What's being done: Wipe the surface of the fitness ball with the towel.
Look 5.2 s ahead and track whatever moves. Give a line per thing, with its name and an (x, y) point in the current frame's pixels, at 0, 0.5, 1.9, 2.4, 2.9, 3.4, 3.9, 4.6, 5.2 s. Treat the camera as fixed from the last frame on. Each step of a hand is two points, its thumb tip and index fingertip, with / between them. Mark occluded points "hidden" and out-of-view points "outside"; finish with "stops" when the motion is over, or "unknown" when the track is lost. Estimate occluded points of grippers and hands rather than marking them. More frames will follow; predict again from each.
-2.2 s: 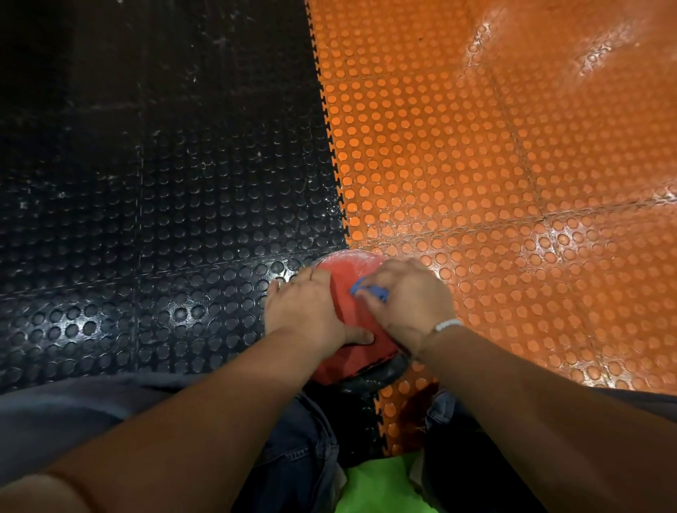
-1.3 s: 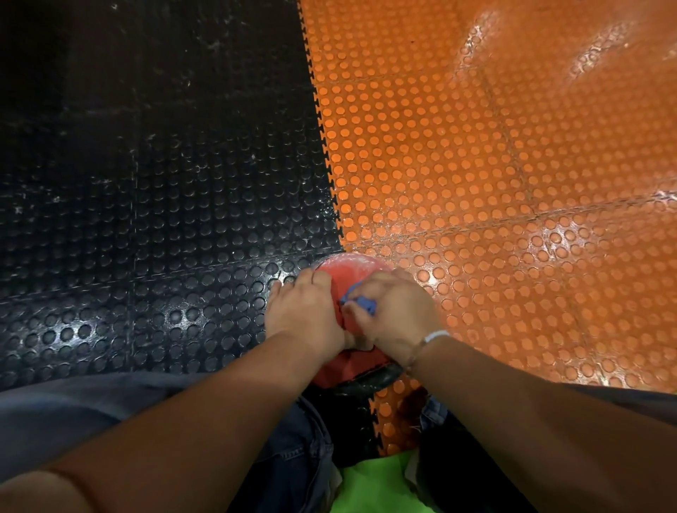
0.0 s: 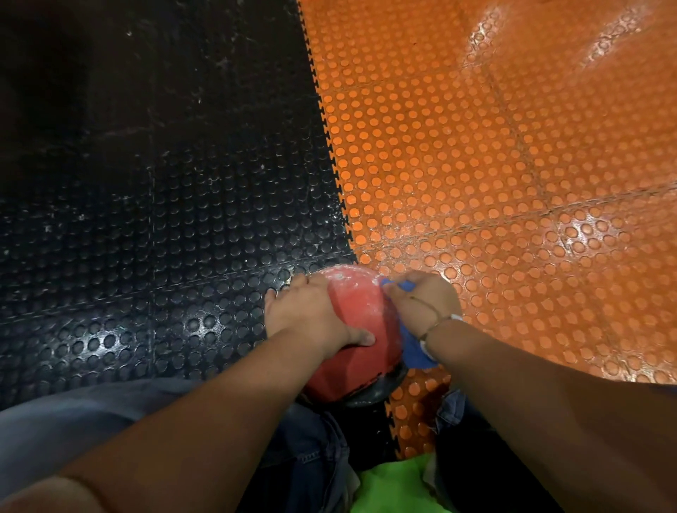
blue towel: (413, 332) (400, 327) (381, 306) (412, 329) (402, 330) (428, 335) (413, 324) (424, 325) (425, 324)
left hand: (376, 337)/(324, 282) (378, 333)/(328, 281) (367, 326)/(312, 283) (377, 323)/(317, 281) (364, 312)/(304, 277) (371, 316)/(308, 277) (378, 334)/(322, 283) (379, 341)/(329, 278) (383, 353)/(338, 279)
right hand: (384, 280)/(388, 290) (365, 290)/(367, 295) (359, 297)/(357, 296) (400, 272)/(401, 277) (377, 279)/(378, 285) (410, 279)/(412, 287) (388, 275)/(390, 286) (404, 279)/(404, 289) (396, 280)/(402, 286)

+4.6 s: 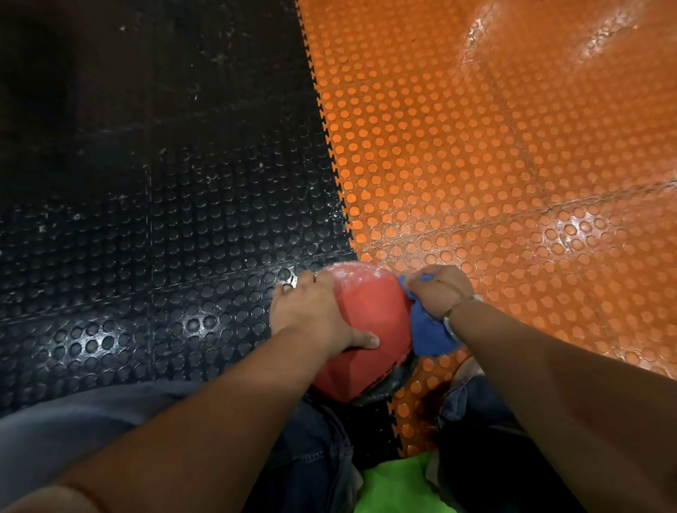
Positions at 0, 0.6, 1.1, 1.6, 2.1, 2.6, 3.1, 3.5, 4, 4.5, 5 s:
blue towel: (427, 324) (428, 322) (431, 323) (434, 328) (411, 324) (415, 324) (435, 324) (431, 327) (418, 321) (427, 323) (414, 331)
left hand: (384, 341)/(332, 277) (387, 352)/(341, 278) (388, 358)/(350, 281) (391, 341)/(350, 277) (390, 342)/(350, 279) (389, 338)/(348, 275) (393, 345)/(354, 278) (393, 355)/(359, 284) (385, 347)/(351, 278) (392, 353)/(338, 272) (388, 344)/(333, 269)
right hand: (407, 278)/(407, 288) (399, 279)/(405, 285) (398, 283)/(404, 281) (404, 278)/(407, 285) (367, 280)/(376, 288) (379, 273)/(385, 283) (400, 279)/(408, 289) (400, 281)/(405, 293) (377, 276)/(383, 285) (396, 274)/(406, 287) (369, 294)/(376, 296)

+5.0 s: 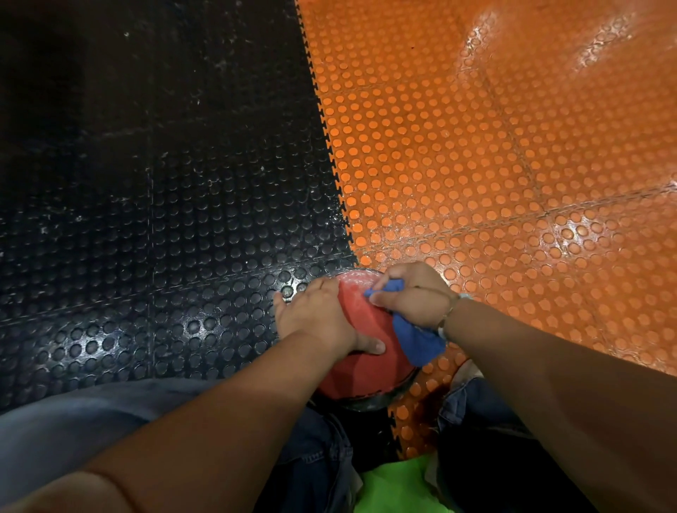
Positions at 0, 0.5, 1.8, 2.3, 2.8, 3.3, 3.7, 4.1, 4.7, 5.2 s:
red and black fitness ball: (359, 338) (359, 335) (366, 340) (367, 338) (371, 336) (375, 337) stops
blue towel: (414, 332) (410, 328) (412, 330) (427, 318) (430, 313) (395, 305) (370, 300) (380, 288) (374, 291) (416, 316)
left hand: (388, 345)/(333, 271) (386, 335)/(334, 265) (388, 356)/(343, 270) (392, 357)/(351, 270) (386, 340)/(346, 267) (392, 345)/(350, 268) (391, 345)/(349, 271) (393, 344)/(352, 269) (391, 346)/(348, 271) (393, 341)/(355, 276)
right hand: (369, 295)/(376, 298) (384, 276)/(394, 286) (370, 278)/(372, 279) (379, 279)/(381, 280) (384, 270)/(389, 271) (355, 304)/(355, 303) (348, 304)/(346, 301) (357, 291)/(359, 290) (360, 285)/(359, 283) (367, 281)/(372, 286)

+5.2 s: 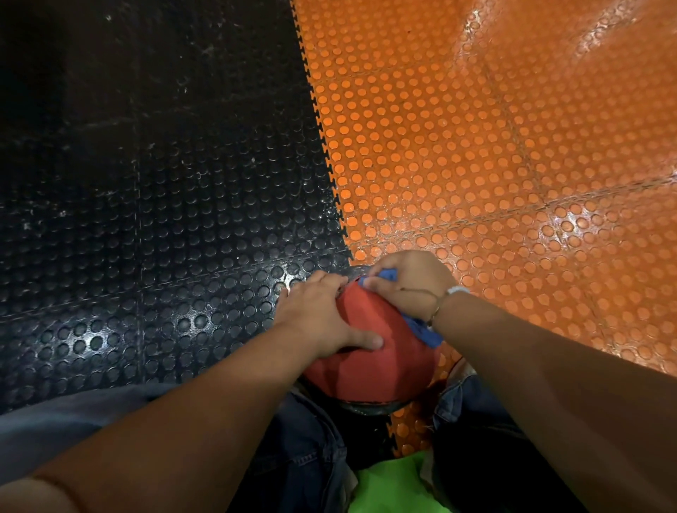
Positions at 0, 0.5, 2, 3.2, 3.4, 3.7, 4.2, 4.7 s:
red and black fitness ball: (370, 341) (374, 344) (379, 347) (384, 356) (376, 359) (374, 357) (377, 363) (366, 368)
blue towel: (410, 315) (384, 284) (410, 315) (429, 357) (387, 346) (373, 329) (373, 327) (432, 354)
left hand: (386, 341)/(348, 273) (385, 347)/(344, 276) (388, 351)/(345, 282) (391, 349)/(358, 273) (381, 365)/(351, 284) (378, 363)/(354, 285) (382, 377)/(341, 294) (381, 376)/(338, 293)
right hand: (360, 279)/(365, 283) (367, 274)/(363, 283) (364, 293)/(364, 297) (410, 315)/(409, 296) (375, 337)/(366, 323) (356, 329)/(359, 316) (352, 334)/(354, 328) (389, 307)/(400, 306)

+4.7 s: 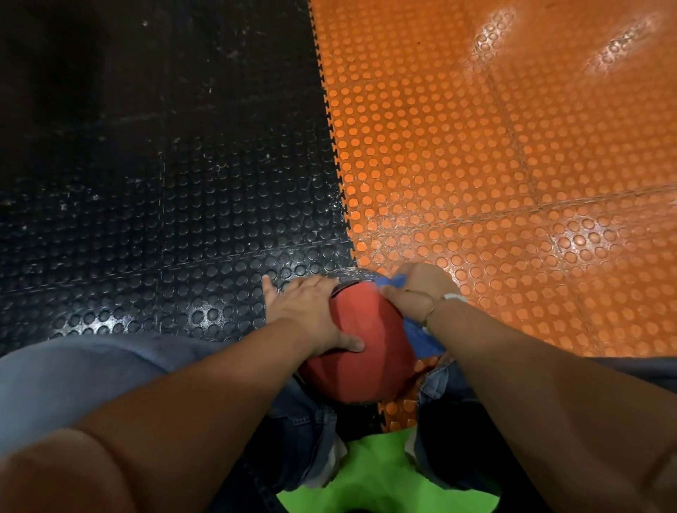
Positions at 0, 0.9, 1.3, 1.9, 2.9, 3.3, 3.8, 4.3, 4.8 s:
blue towel: (417, 328) (362, 292) (388, 311) (368, 292) (393, 318) (398, 321) (405, 320) (397, 316) (412, 317)
left hand: (369, 342)/(337, 272) (369, 322)/(337, 263) (374, 322)/(349, 268) (375, 321)/(352, 271) (379, 332)/(354, 278) (377, 329)/(351, 273) (368, 325)/(342, 270) (373, 326)/(335, 277) (372, 317)/(337, 263)
right hand: (380, 284)/(391, 286) (342, 290)/(349, 285) (356, 281)/(360, 284) (349, 287)/(347, 286) (362, 279)/(362, 284) (370, 275)/(374, 282) (378, 272)/(380, 282) (362, 277)/(365, 283) (387, 271)/(391, 280)

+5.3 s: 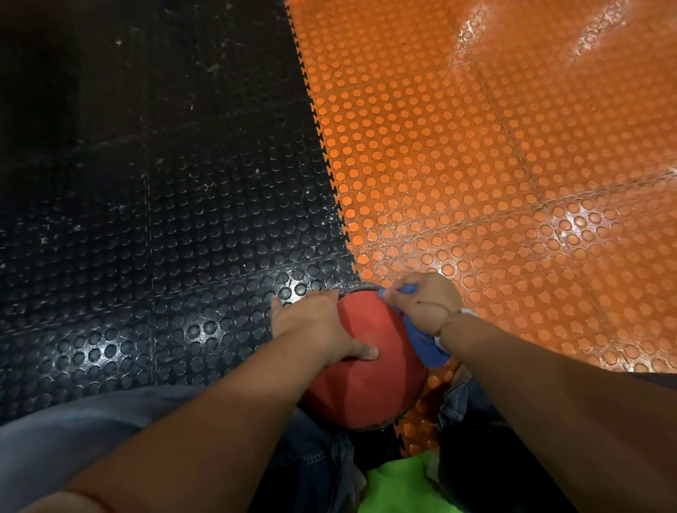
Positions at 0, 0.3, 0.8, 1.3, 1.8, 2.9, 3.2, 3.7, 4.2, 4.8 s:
red and black fitness ball: (363, 358) (364, 356) (366, 352) (356, 344) (337, 333) (334, 314) (330, 313) (334, 316) (326, 317) (327, 310)
blue towel: (423, 335) (415, 333) (428, 334) (423, 328) (394, 325) (418, 328) (400, 323) (404, 319) (378, 320) (399, 318)
left hand: (383, 350)/(337, 292) (382, 346)/(336, 288) (385, 337)/(336, 278) (397, 322)/(375, 275) (370, 308)/(336, 270) (352, 269)/(344, 237) (344, 270)/(344, 246) (345, 267)/(334, 247) (321, 265)/(311, 249) (306, 254)/(307, 238)
right hand: (382, 289)/(387, 298) (373, 292)/(379, 300) (396, 284)/(403, 299) (392, 279)/(399, 293) (369, 284)/(370, 287) (393, 278)/(397, 292) (379, 272)/(383, 280) (378, 266)/(387, 277) (348, 275)/(356, 282) (373, 264)/(379, 278)

